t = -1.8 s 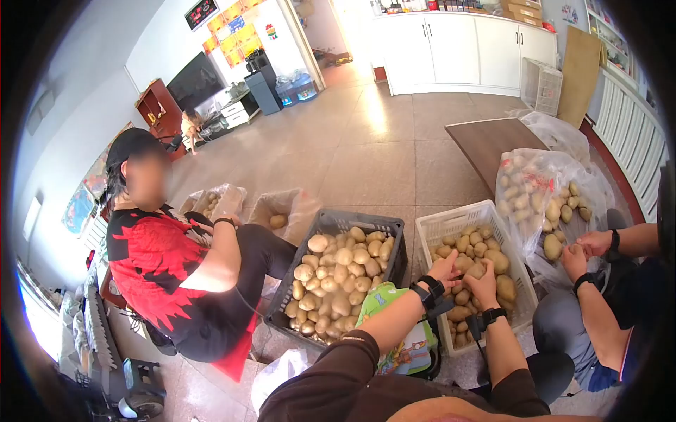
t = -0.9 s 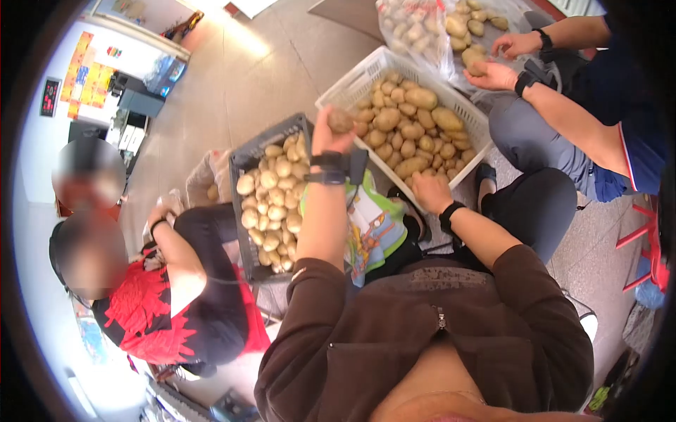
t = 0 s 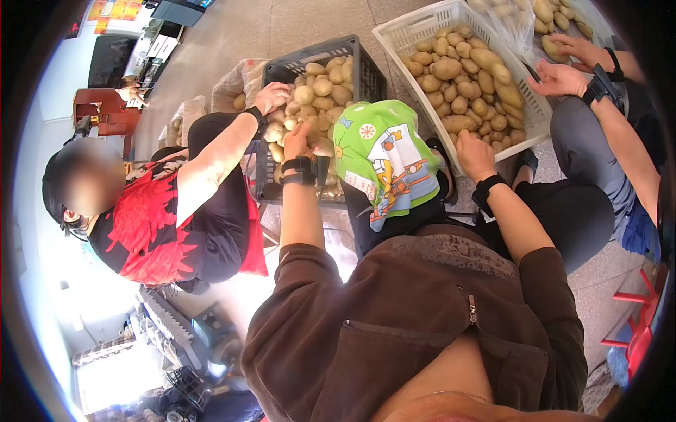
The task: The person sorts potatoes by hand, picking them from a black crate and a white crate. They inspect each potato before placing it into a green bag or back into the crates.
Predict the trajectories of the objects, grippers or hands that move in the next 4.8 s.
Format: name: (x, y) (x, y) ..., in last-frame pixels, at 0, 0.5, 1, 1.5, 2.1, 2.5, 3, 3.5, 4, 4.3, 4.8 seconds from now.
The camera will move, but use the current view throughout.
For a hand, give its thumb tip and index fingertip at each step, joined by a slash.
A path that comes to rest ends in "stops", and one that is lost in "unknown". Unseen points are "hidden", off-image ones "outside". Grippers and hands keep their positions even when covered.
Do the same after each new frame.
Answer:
oval yellow potato: hidden hidden hidden hidden hidden hidden (472, 81) (442, 93) (297, 122) hidden hidden
left hand: (308, 125)/(308, 121) (298, 115)/(289, 105) (434, 97)/(437, 100) (429, 88)/(435, 91) (437, 85)/(443, 90) (441, 84)/(446, 89) (444, 85)/(449, 91) (433, 74)/(439, 80) (277, 124)/(285, 116) (284, 143)/(288, 132) (390, 60)/(405, 60)
right hand: (462, 140)/(465, 141) (463, 141)/(465, 142) (462, 143)/(464, 144) (462, 124)/(469, 116) (478, 99)/(490, 90) (479, 100)/(488, 94) (475, 68)/(471, 80) (455, 136)/(458, 132) (455, 140)/(461, 144) stops

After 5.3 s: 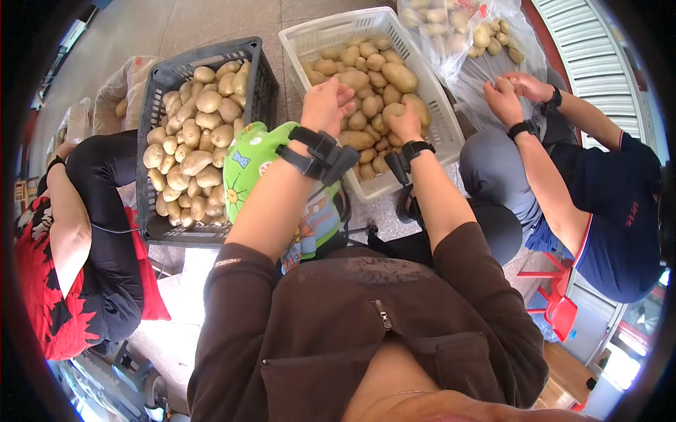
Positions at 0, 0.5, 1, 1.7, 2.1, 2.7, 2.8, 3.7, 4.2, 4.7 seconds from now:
large oval yellow potato: (394, 113) (392, 114) (351, 101) (272, 80) (185, 158) (173, 181) stops
left hand: (334, 79)/(336, 83) (336, 79)/(340, 85) (340, 70)/(344, 77) (240, 64)/(270, 57) (163, 156)/(181, 144) (175, 139)/(184, 133) (218, 103)/(229, 103) (339, 98)/(337, 100) stops
right hand: (390, 114)/(406, 98) (387, 112)/(399, 106) (389, 96)/(380, 92) (341, 176)/(350, 168) (342, 175)/(352, 167) (342, 177)/(352, 168) (341, 177)/(351, 168) (371, 121)/(380, 114) (366, 108)/(368, 95) (367, 127)/(375, 107)

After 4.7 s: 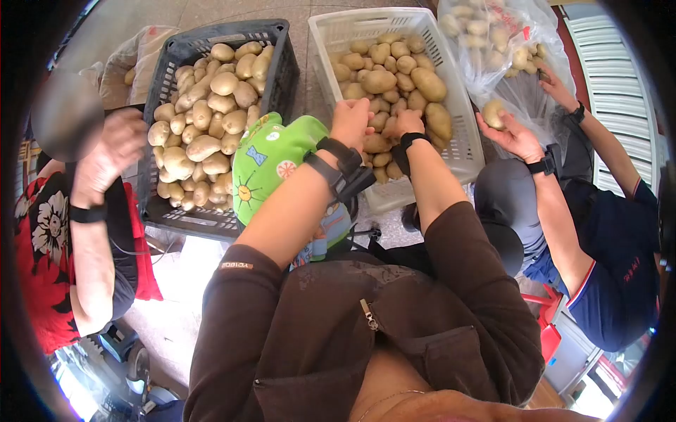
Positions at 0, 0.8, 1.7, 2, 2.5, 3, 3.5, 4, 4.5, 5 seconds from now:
oval tan potato: hidden hidden hidden hidden hidden hidden (372, 92) (270, 65) hidden hidden
left hand: (368, 100)/(366, 102) (390, 103)/(389, 107) (178, 131)/(183, 120) (320, 51)/(328, 56) (351, 64)/(358, 71) (354, 59)/(355, 63) (368, 65)/(380, 74) (243, 47)/(279, 47) (179, 130)/(194, 125) (229, 87)/(233, 96)
right hand: (388, 131)/(399, 111) (386, 135)/(386, 132) (355, 185)/(368, 177) (352, 185)/(369, 175) (384, 119)/(391, 103) (380, 114)/(395, 107) (391, 104)/(404, 86) (359, 199)/(376, 188) stops

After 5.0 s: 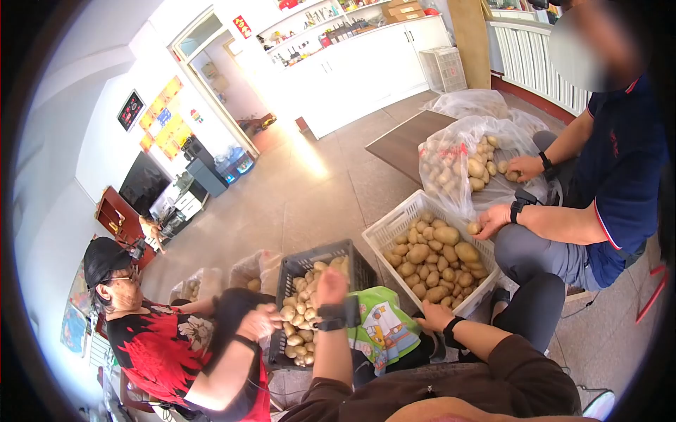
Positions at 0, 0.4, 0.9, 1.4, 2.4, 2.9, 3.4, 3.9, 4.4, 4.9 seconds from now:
small yellow potato: hidden hidden hidden hidden (399, 278) (339, 276) (323, 281) hidden hidden hidden
left hand: (325, 267)/(328, 271) (404, 275)/(407, 278) (404, 277)/(407, 279) (404, 274)/(408, 276) (388, 267)/(398, 271) (328, 270)/(335, 268) (308, 287)/(313, 282) (395, 260)/(400, 263) (399, 254)/(403, 257) (400, 254)/(404, 257)
right hand: (419, 320)/(429, 309) (422, 295)/(428, 291) (414, 286)/(425, 280) (424, 288)/(429, 283) (407, 277)/(410, 276) (412, 305)/(421, 301) (414, 295)/(420, 299) (420, 294)/(423, 286) (422, 295)/(421, 291) (423, 296)/(425, 291)

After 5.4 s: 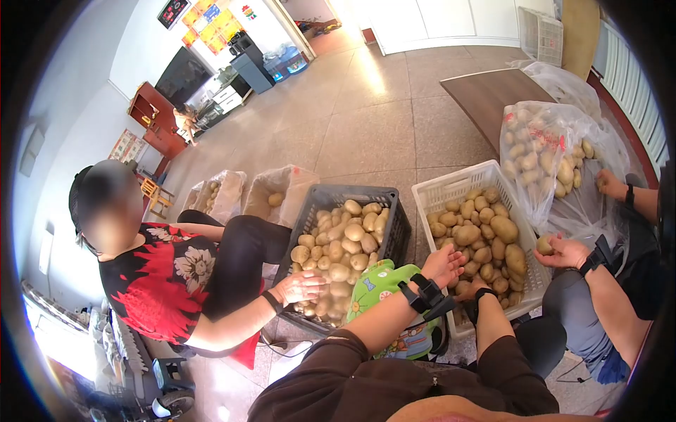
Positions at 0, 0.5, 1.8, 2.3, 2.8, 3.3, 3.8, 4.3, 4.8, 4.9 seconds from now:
large long potato: hidden (469, 286) (457, 248) (431, 248) (316, 275) (319, 292) (318, 298) (317, 304) hidden hidden
left hand: (451, 245)/(454, 250) (449, 244)/(451, 249) (455, 240)/(461, 242) (426, 231)/(442, 233) (303, 262)/(320, 261) (305, 286)/(327, 292) (318, 269)/(319, 277) (428, 220)/(429, 235) (434, 229)/(434, 231) (436, 229)/(435, 231)
right hand: (458, 301)/(475, 276) (472, 288)/(480, 285) (466, 260)/(475, 252) (445, 312)/(452, 302) (445, 314)/(453, 308) (445, 313)/(453, 308) (446, 314)/(453, 309) (452, 286)/(457, 288) (445, 278)/(454, 267) (445, 280)/(452, 269)

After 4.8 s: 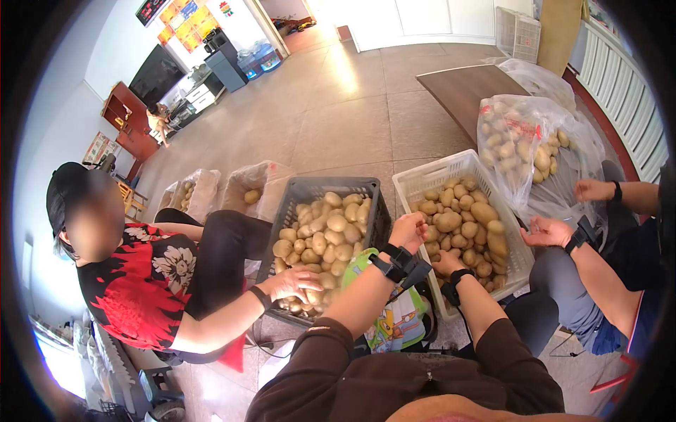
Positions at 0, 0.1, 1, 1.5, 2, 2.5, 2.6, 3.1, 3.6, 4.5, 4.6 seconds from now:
oval brown potato: hidden hidden hidden hidden hidden hidden hidden (440, 218) (430, 239) (421, 297) (405, 289)
oblong tan potato: hidden hidden hidden hidden hidden hidden hidden hidden (470, 249) (435, 273) (416, 263)
left hand: (421, 214)/(420, 216) (422, 213)/(421, 216) (428, 214)/(429, 216) (429, 213)/(429, 216) (428, 213)/(429, 215) (425, 213)/(426, 216) (425, 212)/(425, 216) (437, 216)/(438, 218) (435, 223)/(438, 228) (421, 255)/(443, 272) (398, 251)/(422, 260)
right hand: (431, 264)/(438, 253) (431, 266)/(436, 256) (443, 257)/(445, 255) (448, 260)/(452, 257) (446, 263)/(450, 260) (444, 267)/(448, 264) (443, 266)/(449, 263) (441, 228)/(446, 218) (481, 234)/(468, 241) (431, 276)/(432, 262) (428, 275)/(429, 252)

